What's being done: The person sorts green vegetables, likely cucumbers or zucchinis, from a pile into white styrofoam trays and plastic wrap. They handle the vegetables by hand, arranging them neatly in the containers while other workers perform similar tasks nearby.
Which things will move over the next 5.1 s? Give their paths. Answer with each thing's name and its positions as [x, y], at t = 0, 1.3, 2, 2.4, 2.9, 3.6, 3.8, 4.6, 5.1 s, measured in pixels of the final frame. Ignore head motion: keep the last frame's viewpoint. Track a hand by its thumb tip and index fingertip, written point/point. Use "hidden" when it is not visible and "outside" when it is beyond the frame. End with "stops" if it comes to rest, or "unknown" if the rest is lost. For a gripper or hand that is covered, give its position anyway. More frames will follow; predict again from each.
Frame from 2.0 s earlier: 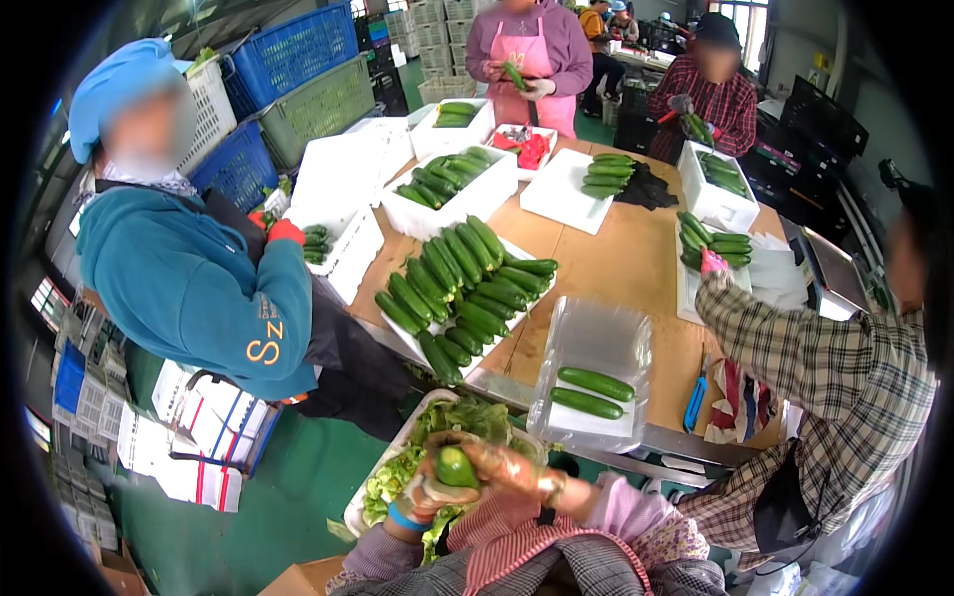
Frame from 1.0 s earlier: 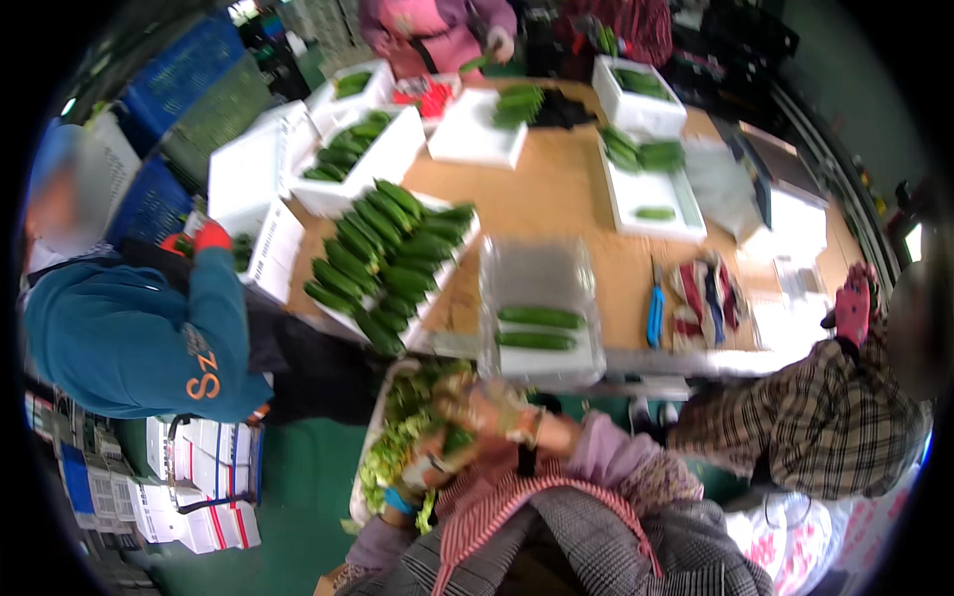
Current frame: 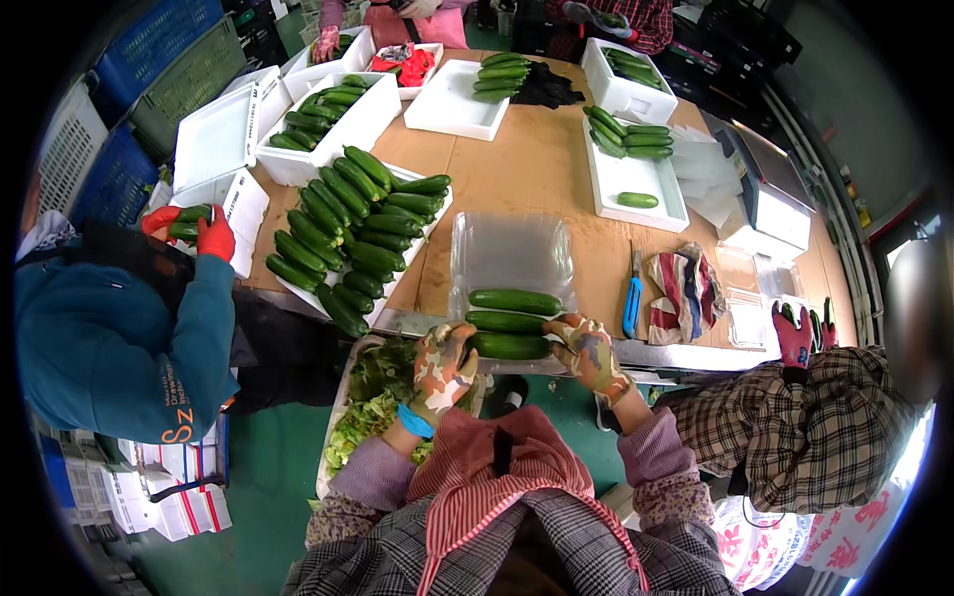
green cucumber: [341, 310] [341, 310] [341, 310] [341, 310] [336, 310] [312, 311] [321, 331] [334, 372] [330, 373]
left hand: [474, 354]/[473, 332] [484, 351]/[475, 324] [410, 332]/[393, 308] [374, 322]/[333, 290] [328, 295]/[311, 283] [282, 322]/[297, 310] [288, 345]/[307, 319] [338, 357]/[362, 341] [362, 370]/[361, 344]
right hand: [554, 349]/[547, 325] [562, 338]/[558, 320] [588, 344]/[584, 338] [578, 357]/[575, 352] [550, 368]/[546, 359] [468, 364]/[454, 340] [425, 357]/[416, 317] [418, 371]/[406, 352] [423, 384]/[413, 364]

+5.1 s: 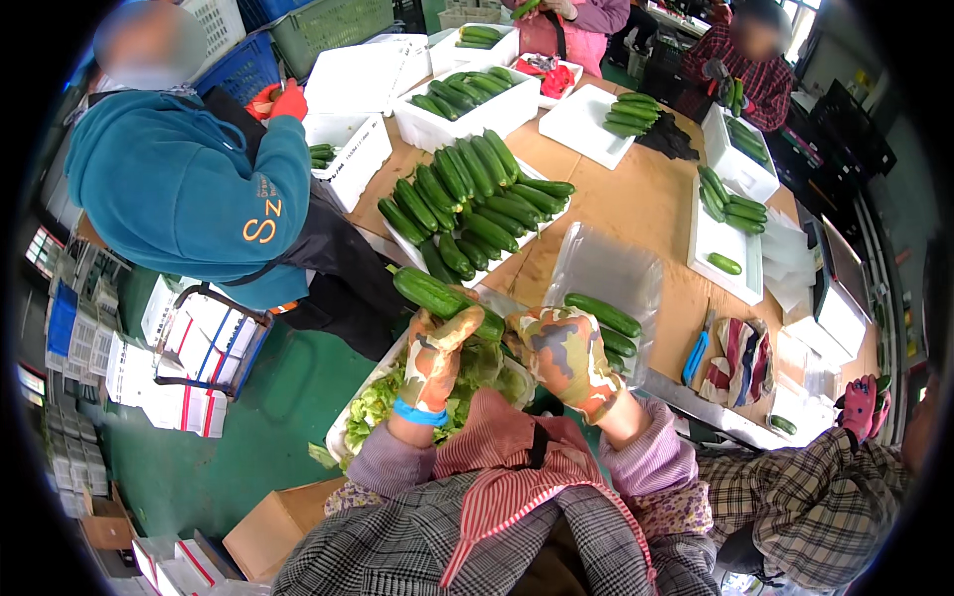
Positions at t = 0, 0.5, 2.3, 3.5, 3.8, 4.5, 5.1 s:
green cucumber: [446, 302] [462, 319] [459, 329] [482, 310] [490, 313] [470, 328] [475, 327]
left hand: [468, 315]/[469, 295] [461, 328]/[476, 306] [435, 331]/[461, 315] [461, 319]/[475, 295] [477, 324]/[493, 302] [440, 319]/[458, 315] [445, 319]/[462, 307]
right hand: [517, 349]/[513, 328] [517, 353]/[513, 337] [507, 361]/[505, 343] [520, 367]/[523, 339] [506, 357]/[521, 310] [514, 356]/[514, 335] [516, 355]/[512, 332]

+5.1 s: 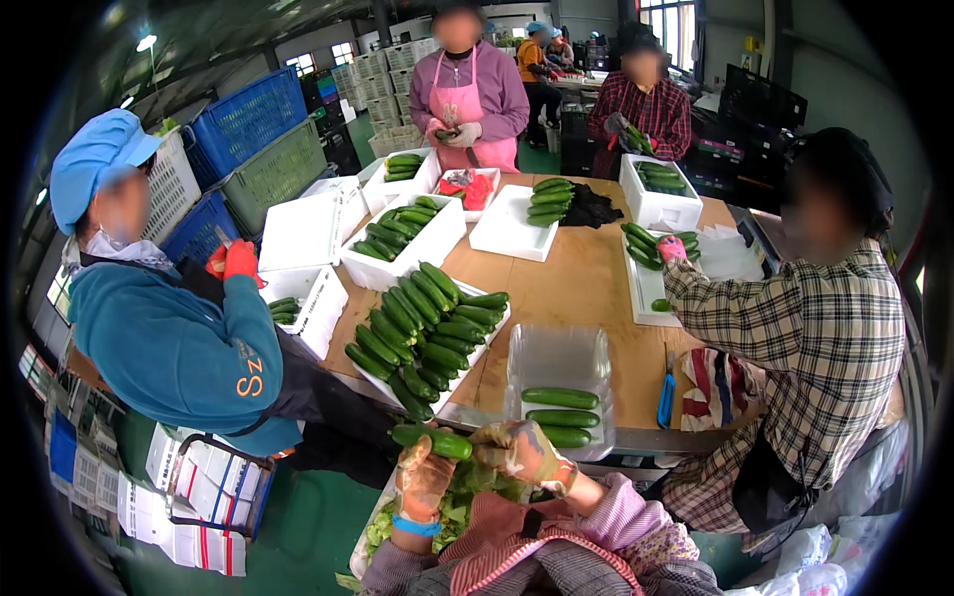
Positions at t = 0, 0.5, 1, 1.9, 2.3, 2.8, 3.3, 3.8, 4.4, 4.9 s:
green cucumber: [432, 441] [435, 440] [439, 448] [440, 441] [438, 442] [440, 447] [435, 447] [430, 457] [456, 474] [424, 440]
left hand: [417, 439]/[430, 426] [421, 448]/[433, 429] [417, 443]/[435, 432] [429, 448]/[447, 427] [427, 449]/[445, 427] [431, 463]/[444, 432] [425, 469]/[440, 429] [419, 478]/[429, 440] [445, 463]/[453, 452] [413, 438]/[440, 432]
right hand: [481, 454]/[474, 437] [484, 454]/[473, 439] [491, 459]/[487, 452] [491, 482]/[490, 470] [483, 461]/[478, 450] [485, 474]/[480, 471] [485, 479]/[480, 470] [483, 477]/[476, 465] [472, 455]/[465, 435] [509, 518]/[488, 516]

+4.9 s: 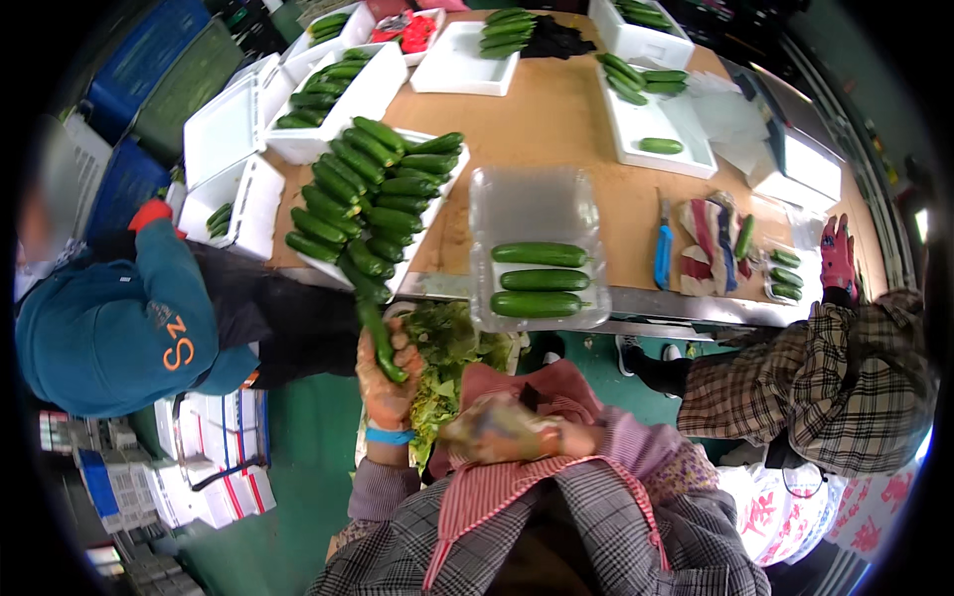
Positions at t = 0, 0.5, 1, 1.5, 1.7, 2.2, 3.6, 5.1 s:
green cucumber: [535, 304] [535, 304] [535, 304] [535, 304] [535, 304] [535, 304] [535, 304] [628, 247]
green cucumber: [380, 338] [514, 359] [542, 264] [540, 277] [541, 272] [538, 273] [538, 273] [629, 195]
clear plastic clamshell box: [537, 249] [537, 249] [537, 249] [537, 249] [537, 249] [537, 249] [537, 249] [600, 186]
left hand: [368, 337]/[399, 321] [509, 335]/[528, 344] [512, 287]/[509, 260] [513, 286]/[504, 265] [509, 284]/[497, 263] [483, 296]/[460, 277] [455, 285]/[434, 274] [533, 212]/[548, 199]
right hand: [495, 418]/[470, 415] [551, 360]/[526, 312] [586, 296]/[587, 256] [573, 305]/[582, 274] [581, 295]/[587, 263] [591, 281]/[606, 268] [577, 261]/[588, 258] [690, 195]/[672, 170]

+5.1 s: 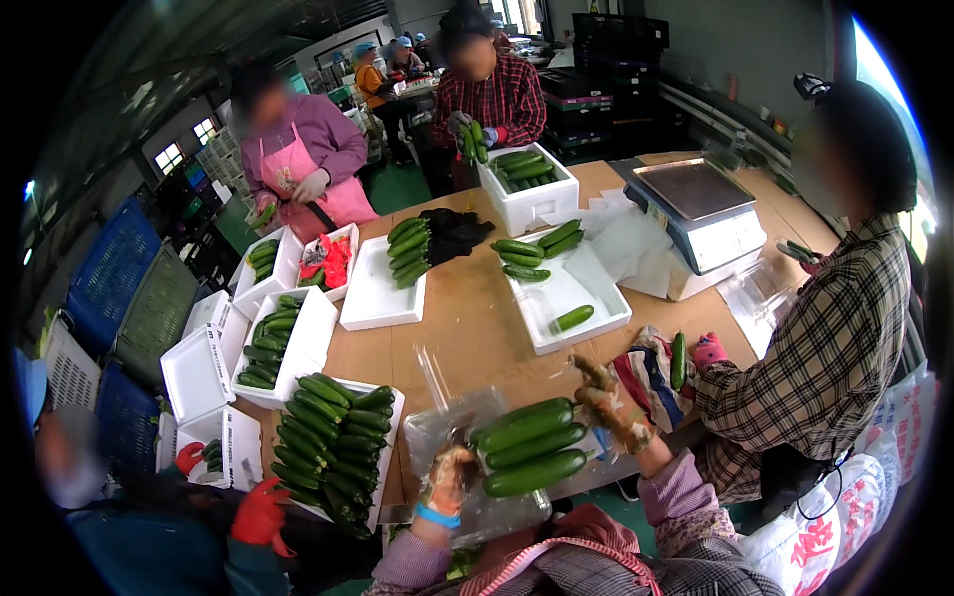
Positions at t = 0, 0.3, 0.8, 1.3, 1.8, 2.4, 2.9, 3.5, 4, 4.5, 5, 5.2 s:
green cucumber: [534, 472] [592, 339] [670, 215] [702, 191] [702, 191] hidden hidden hidden hidden hidden hidden hidden
green cucumber: [525, 426] [579, 296] [656, 192] [692, 174] [692, 174] hidden hidden hidden hidden hidden hidden hidden
clear plastic clamshell box: [507, 411] [562, 281] [636, 187] [683, 182] [683, 182] [683, 182] [683, 182] [683, 182] hidden hidden hidden hidden
clear plastic clamshell box: [470, 484] [470, 484] [470, 484] [470, 484] [472, 463] [472, 466] [463, 474] stops
white paper pad: hidden hidden hidden hidden hidden [534, 388] [424, 540] [422, 546] [418, 545] [334, 580] stops
left hand: [455, 455]/[469, 431] [513, 324]/[521, 297] [628, 208]/[632, 206] [601, 198]/[602, 195] [393, 397]/[400, 381] [393, 496]/[406, 476] [409, 532]/[411, 513] [513, 524]/[500, 508] [520, 522]/[506, 505] [445, 533]/[426, 517] [357, 506]/[332, 497] [358, 502]/[336, 494]
right hand: [589, 390]/[571, 365] [642, 372]/[632, 359] [632, 485]/[623, 475] [619, 450]/[610, 441] [650, 308]/[658, 291] [596, 409]/[594, 382] [557, 530]/[536, 507] [532, 508]/[534, 487] [539, 493]/[527, 473] [447, 493]/[425, 457] [381, 492]/[353, 466] [373, 482]/[356, 459]

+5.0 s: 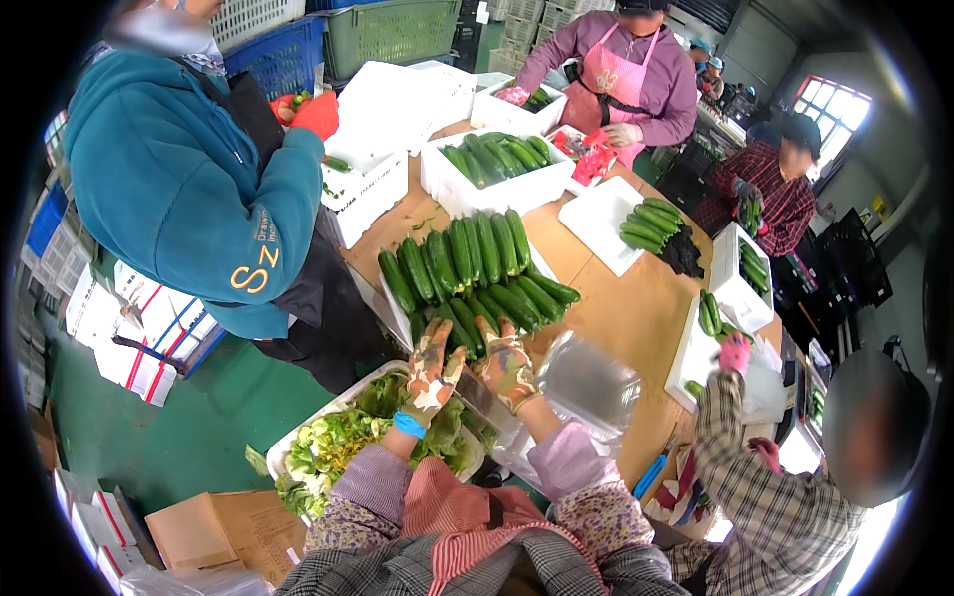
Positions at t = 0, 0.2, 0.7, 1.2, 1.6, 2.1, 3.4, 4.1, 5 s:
pair of green cucumbers: [505, 307] [508, 304] [544, 323] [465, 410] [456, 442] [470, 452] [475, 471] hidden [539, 468]
left hand: [462, 352]/[448, 322] [461, 348]/[449, 322] [475, 349]/[460, 316] [484, 445]/[494, 381] [473, 462]/[483, 407] [471, 463]/[484, 419] [465, 475]/[488, 434] [431, 522]/[452, 491] [517, 461]/[527, 450]
right hand: [482, 359]/[486, 316] [486, 345]/[494, 314] [579, 353]/[551, 335] [512, 421]/[500, 404] [507, 432]/[502, 415] [498, 473]/[496, 455] [505, 480]/[507, 469] [423, 487]/[420, 446] [529, 493]/[554, 450]

